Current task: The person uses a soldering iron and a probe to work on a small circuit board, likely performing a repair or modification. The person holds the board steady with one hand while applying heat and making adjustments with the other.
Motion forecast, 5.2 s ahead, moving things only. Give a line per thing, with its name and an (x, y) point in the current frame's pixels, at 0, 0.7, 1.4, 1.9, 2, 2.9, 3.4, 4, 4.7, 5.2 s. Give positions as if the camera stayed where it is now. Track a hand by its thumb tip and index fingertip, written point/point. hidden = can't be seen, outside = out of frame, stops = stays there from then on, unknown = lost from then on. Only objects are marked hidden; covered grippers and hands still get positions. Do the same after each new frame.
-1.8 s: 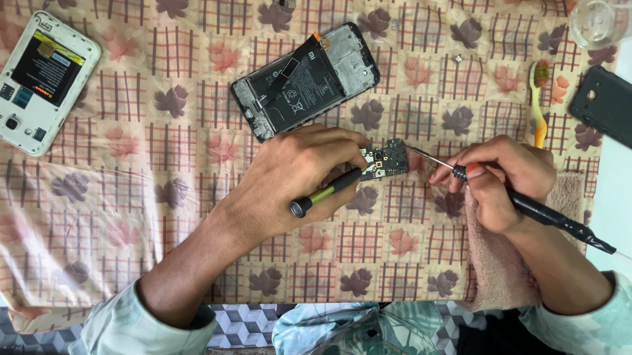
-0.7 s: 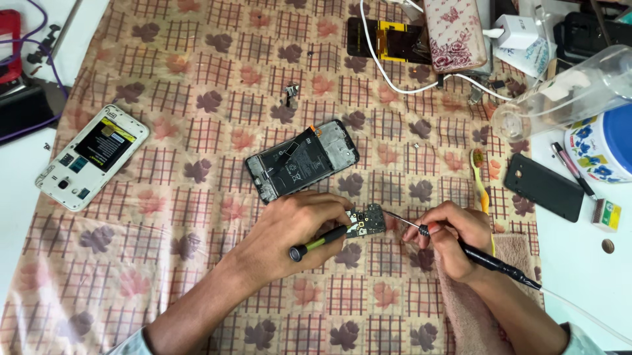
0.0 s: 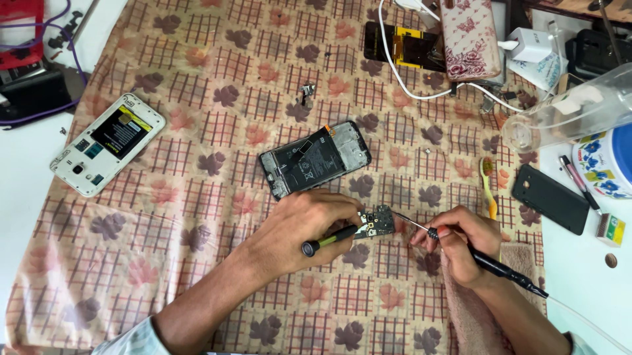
right hand: (443, 227)/(433, 228) (438, 224)/(428, 227) (436, 224)/(426, 227) stops

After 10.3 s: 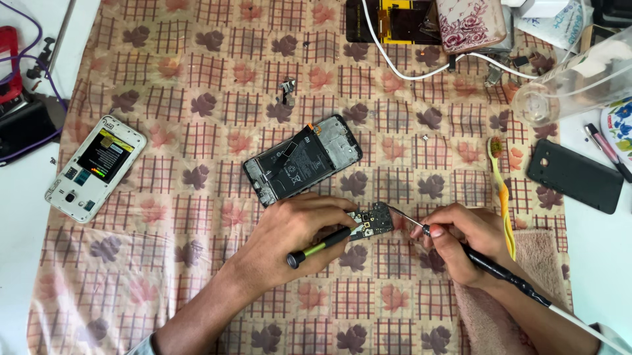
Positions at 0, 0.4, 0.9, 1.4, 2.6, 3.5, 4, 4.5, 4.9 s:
black soldering iron: (468, 252) (467, 253) (468, 253) (467, 252) (467, 251) (467, 251) (473, 252) (492, 246) (487, 248)
right hand: (433, 225)/(428, 227) (433, 228)/(429, 228) (435, 229)/(429, 227) (434, 227)/(429, 228) (433, 224)/(428, 226) (435, 223)/(429, 226) (441, 217)/(434, 223) (455, 219)/(445, 229) (453, 223)/(441, 228)

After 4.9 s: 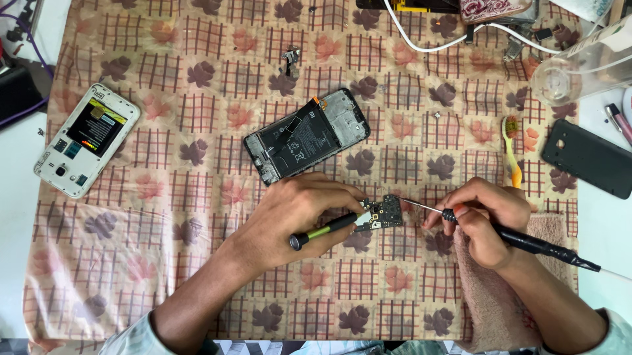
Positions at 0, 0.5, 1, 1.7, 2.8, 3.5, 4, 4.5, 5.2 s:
black and green precision screwdriver: (326, 229) (328, 223) (324, 215) (321, 220) stops

